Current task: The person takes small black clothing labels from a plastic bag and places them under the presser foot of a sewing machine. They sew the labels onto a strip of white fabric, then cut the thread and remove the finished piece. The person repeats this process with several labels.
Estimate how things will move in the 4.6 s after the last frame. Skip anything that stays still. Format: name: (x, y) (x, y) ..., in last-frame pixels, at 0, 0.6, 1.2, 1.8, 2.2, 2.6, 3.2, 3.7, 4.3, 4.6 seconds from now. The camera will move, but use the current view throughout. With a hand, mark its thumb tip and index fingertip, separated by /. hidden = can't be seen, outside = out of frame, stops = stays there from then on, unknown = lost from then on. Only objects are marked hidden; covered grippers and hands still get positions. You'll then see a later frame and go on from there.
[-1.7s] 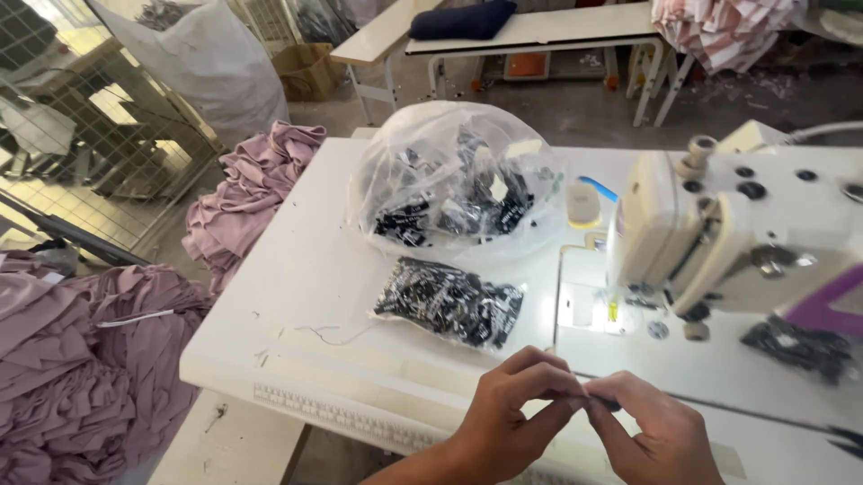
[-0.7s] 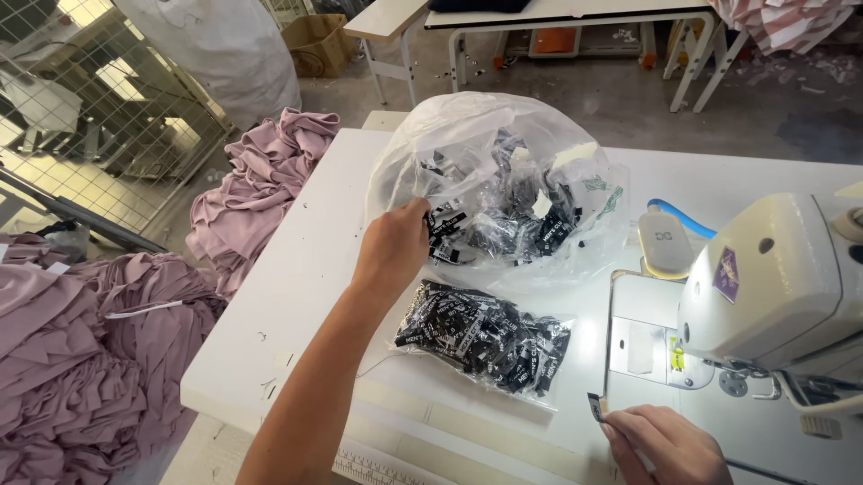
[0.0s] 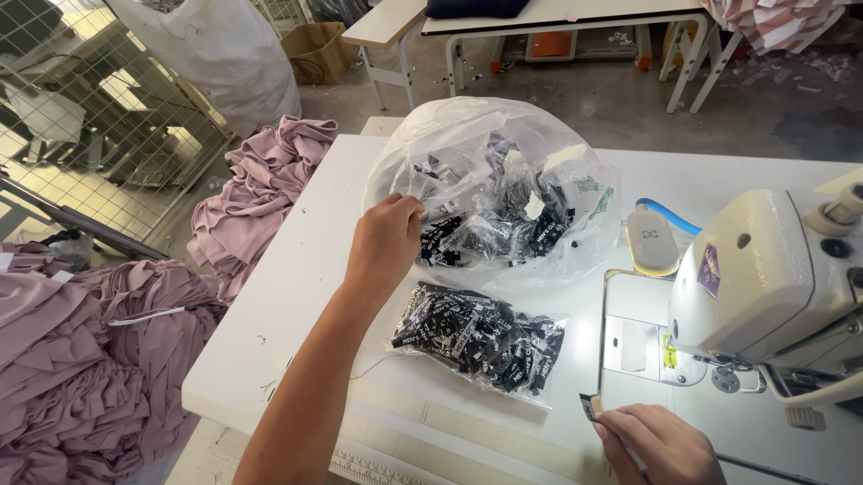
long black MEN'S CLUB label: (588, 407) (587, 408) (577, 415) outside outside outside hidden hidden outside outside
left hand: (411, 216)/(423, 216) (443, 257)/(426, 267) (295, 293)/(308, 284) outside outside outside outside outside outside outside
right hand: (600, 422)/(602, 422) (597, 423)/(601, 423) (594, 435)/(595, 427) outside outside outside outside outside outside outside

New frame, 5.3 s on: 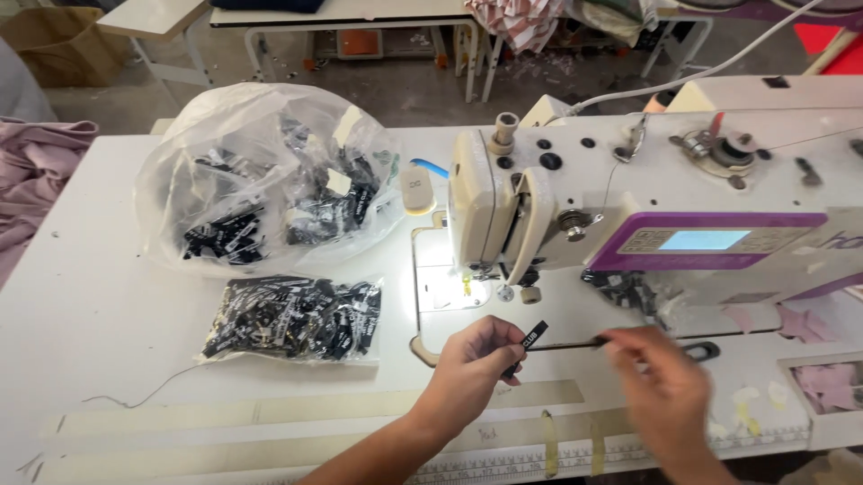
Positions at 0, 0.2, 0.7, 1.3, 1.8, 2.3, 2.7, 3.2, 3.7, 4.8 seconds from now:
long black MEN'S CLUB label: (527, 342) (492, 334) (457, 299) (452, 305) (447, 316) (434, 317) (461, 315) (454, 307) (457, 310) (455, 328)
small black size tag: (599, 341) (500, 334) (475, 304) (473, 325) (471, 319) (465, 308) (465, 325) (471, 321) stops
left hand: (518, 348)/(523, 347) (490, 332)/(490, 336) (454, 307)/(453, 303) (457, 310)/(452, 302) (460, 320)/(457, 324) (451, 311)/(451, 310) (462, 327)/(469, 325) (462, 315)/(460, 323) (462, 323)/(461, 327) (457, 316)/(455, 310)
right hand: (613, 352)/(608, 334) (517, 340)/(506, 331) (494, 311)/(487, 304) (479, 328)/(475, 322) (477, 318)/(487, 345) (491, 317)/(479, 312) (475, 317)/(470, 315) (487, 316)/(485, 334) (487, 320)/(482, 326) (485, 326)/(484, 323)

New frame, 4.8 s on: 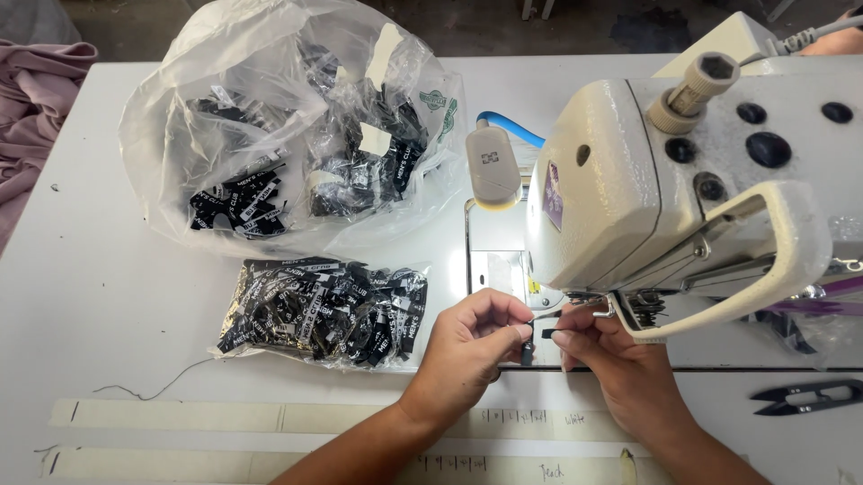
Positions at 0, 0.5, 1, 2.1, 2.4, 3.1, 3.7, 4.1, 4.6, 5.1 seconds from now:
long black MEN'S CLUB label: (527, 345) (529, 326) (533, 335) (534, 339) (533, 341) (539, 344) (535, 341) (532, 340) (530, 338) (538, 339)
right hand: (561, 336)/(560, 332) (543, 332)/(545, 338) (555, 330)/(550, 327) (557, 332)/(550, 340) (555, 336)/(550, 342) (549, 339)/(549, 347) (551, 344)/(549, 338) (552, 338)/(548, 343) stops

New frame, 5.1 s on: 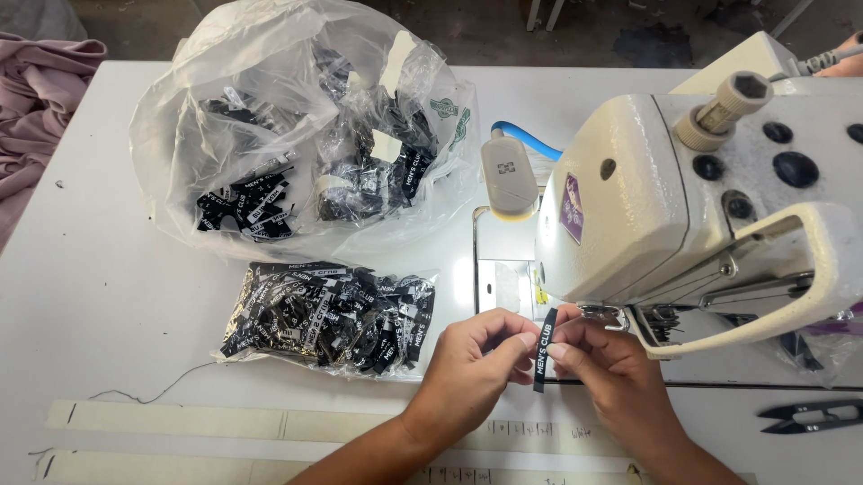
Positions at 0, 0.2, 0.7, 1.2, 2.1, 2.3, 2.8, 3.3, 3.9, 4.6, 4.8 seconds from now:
long black MEN'S CLUB label: (543, 350) (540, 353) (537, 350) (539, 349) (530, 347) (531, 350) (532, 349) (533, 350) (536, 359) (534, 297) (534, 300)
small black size tag: (545, 345) (546, 345) (546, 346) (540, 352) (527, 364) (528, 365) (532, 364) (530, 367) (532, 377) hidden hidden
left hand: (531, 335)/(542, 344) (540, 346)/(536, 351) (537, 345)/(533, 352) (536, 343)/(532, 356) (511, 352)/(508, 357) (512, 352)/(506, 360) (514, 354)/(510, 358) (515, 354)/(509, 360) (519, 363)/(514, 367) (515, 305)/(513, 322) (519, 315)/(512, 323)
right hand: (555, 349)/(553, 357) (552, 352)/(552, 356) (557, 348)/(555, 357) (551, 352)/(551, 354) (561, 351)/(548, 349) (540, 364)/(535, 366) (541, 360)/(542, 371) (540, 363)/(539, 374) (538, 367)/(541, 370) (561, 348)/(552, 330) (560, 337)/(549, 327)

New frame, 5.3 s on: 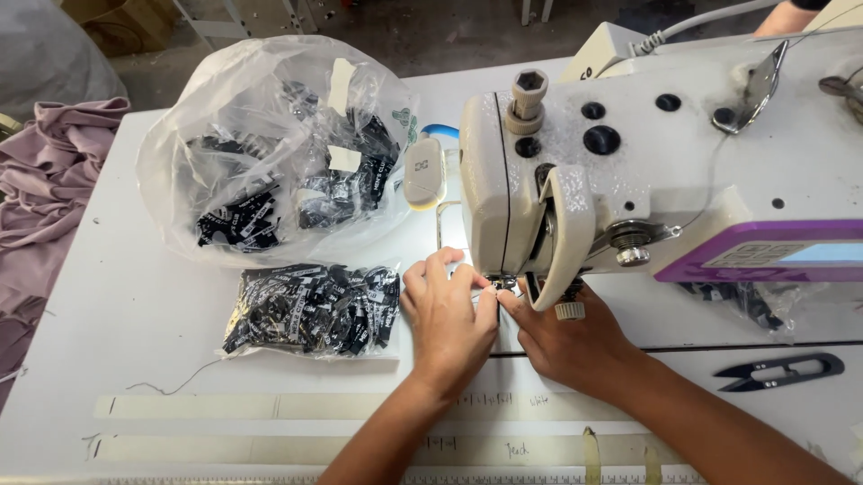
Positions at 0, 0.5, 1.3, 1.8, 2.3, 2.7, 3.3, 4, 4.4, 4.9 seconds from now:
long black MEN'S CLUB label: (500, 284) (499, 309) (501, 307) (504, 312) stops
left hand: (489, 297)/(480, 299) (480, 312)/(489, 294) (474, 309)/(490, 288) (476, 309)/(485, 297) (472, 307)/(488, 292) (476, 310)/(489, 292) (470, 313)/(492, 290) (467, 314)/(494, 289) (468, 320)/(497, 292) (476, 317)/(496, 294)
right hand: (511, 326)/(498, 308) (533, 321)/(511, 293) (558, 320)/(551, 327) (616, 313)/(540, 331) (595, 321)/(549, 329) (586, 315)/(567, 336) (582, 319)/(549, 325) (570, 324)/(540, 319) (548, 329)/(532, 319) (542, 336)/(522, 307)

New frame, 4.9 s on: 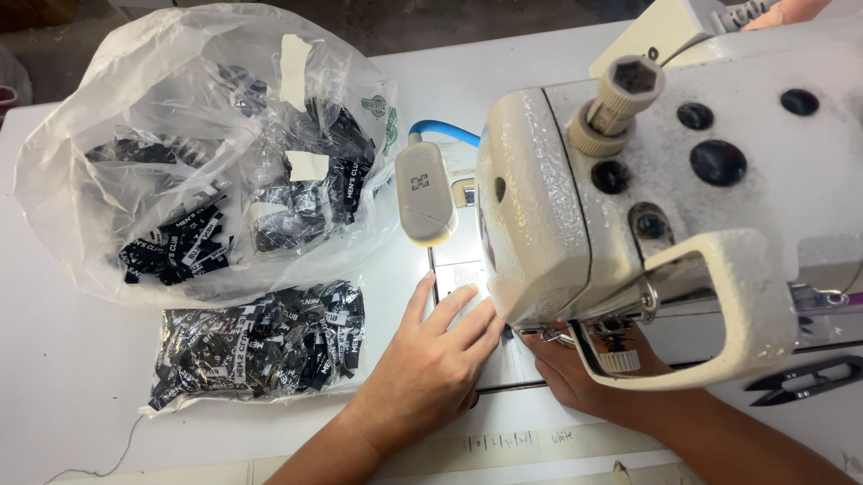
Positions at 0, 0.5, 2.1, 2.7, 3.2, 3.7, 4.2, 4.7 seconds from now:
left hand: (477, 347)/(498, 317) (474, 347)/(496, 316) (466, 337)/(485, 328) (471, 337)/(491, 330) (474, 353)/(499, 331) (486, 328)/(491, 342) (486, 352)/(498, 341) (476, 347)/(493, 330)
right hand: (544, 351)/(522, 323) (541, 346)/(520, 319) (531, 335)/(524, 303) (554, 320)/(581, 323) (524, 348)/(537, 330) (511, 345)/(507, 347) (514, 332)/(510, 336) (508, 342)/(513, 353)

